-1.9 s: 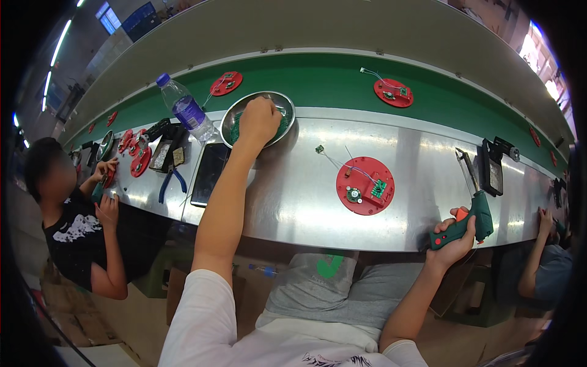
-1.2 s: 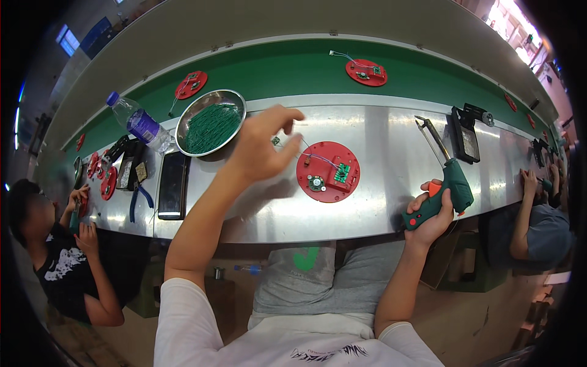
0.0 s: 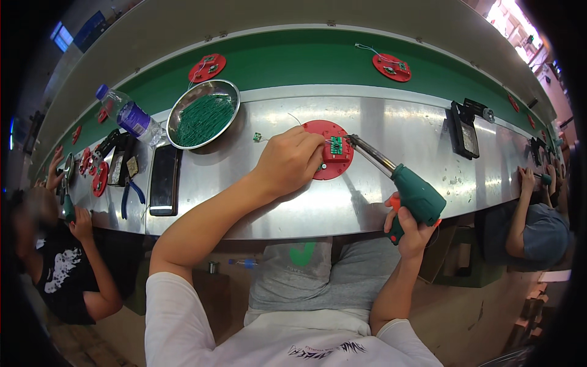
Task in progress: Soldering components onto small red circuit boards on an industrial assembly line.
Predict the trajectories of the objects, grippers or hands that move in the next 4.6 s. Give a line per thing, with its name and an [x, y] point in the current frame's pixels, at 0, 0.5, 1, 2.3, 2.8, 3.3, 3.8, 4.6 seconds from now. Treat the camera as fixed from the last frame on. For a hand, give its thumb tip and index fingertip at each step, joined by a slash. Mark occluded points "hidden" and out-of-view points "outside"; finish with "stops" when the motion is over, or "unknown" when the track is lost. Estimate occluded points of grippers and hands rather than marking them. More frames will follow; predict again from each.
green soldering gun: [413, 195] [401, 191] [410, 183] [414, 192] [407, 190] [409, 185] [442, 176] [452, 179]
red round base with circuit board: [326, 150] [325, 149] [324, 151] [328, 149] [328, 149] [327, 151] [328, 148] [315, 157]
left hand: [320, 149]/[324, 141] [320, 152]/[320, 148] [320, 153]/[320, 148] [321, 150]/[321, 144] [321, 150]/[323, 143] [322, 151]/[324, 144] [323, 150]/[326, 143] [332, 149]/[327, 129]
right hand: [402, 207]/[404, 187] [390, 206]/[387, 190] [401, 196]/[396, 185] [402, 204]/[401, 188] [394, 205]/[392, 188] [400, 198]/[397, 184] [434, 183]/[421, 179] [445, 180]/[430, 171]

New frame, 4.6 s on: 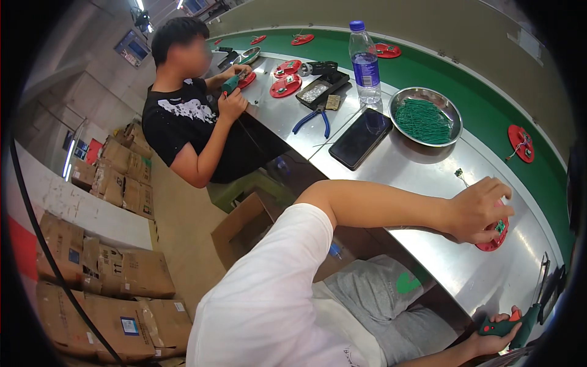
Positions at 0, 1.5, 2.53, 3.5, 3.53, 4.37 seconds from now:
green soldering gun: [523, 326] [513, 326] [520, 337] [498, 318] [498, 316] [504, 314]
red round base with circuit board: [490, 229] [525, 140] [525, 140] hidden hidden hidden
red round base with circuit board: [521, 144] [492, 193] [472, 225] [474, 226] stops
left hand: [495, 233]/[504, 216] [503, 173]/[497, 175] [448, 117]/[447, 113] [476, 228]/[479, 223] stops
right hand: [520, 322]/[519, 306] [512, 322]/[511, 317] [518, 333]/[518, 318] [483, 319]/[494, 305] [482, 317]/[492, 305] [487, 315]/[499, 301]

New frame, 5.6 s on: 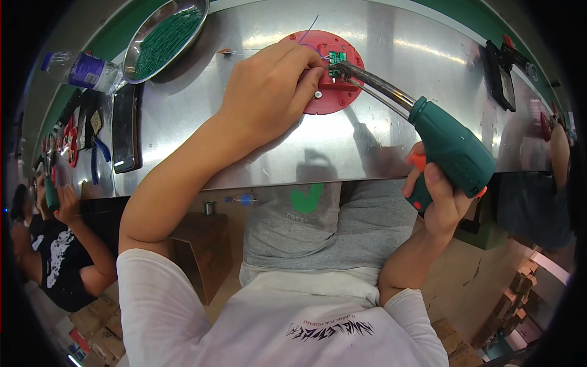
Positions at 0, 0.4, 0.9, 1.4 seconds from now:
green soldering gun: [449, 145] [462, 146] [478, 131] [486, 130]
red round base with circuit board: [323, 72] [324, 72] [323, 70] [309, 73]
left hand: [316, 71]/[314, 64] [316, 70]/[315, 61] [315, 70]/[315, 62] [303, 43]/[288, 6]
right hand: [427, 165]/[427, 137] [437, 162]/[439, 130] [474, 140]/[448, 122] [483, 140]/[457, 124]

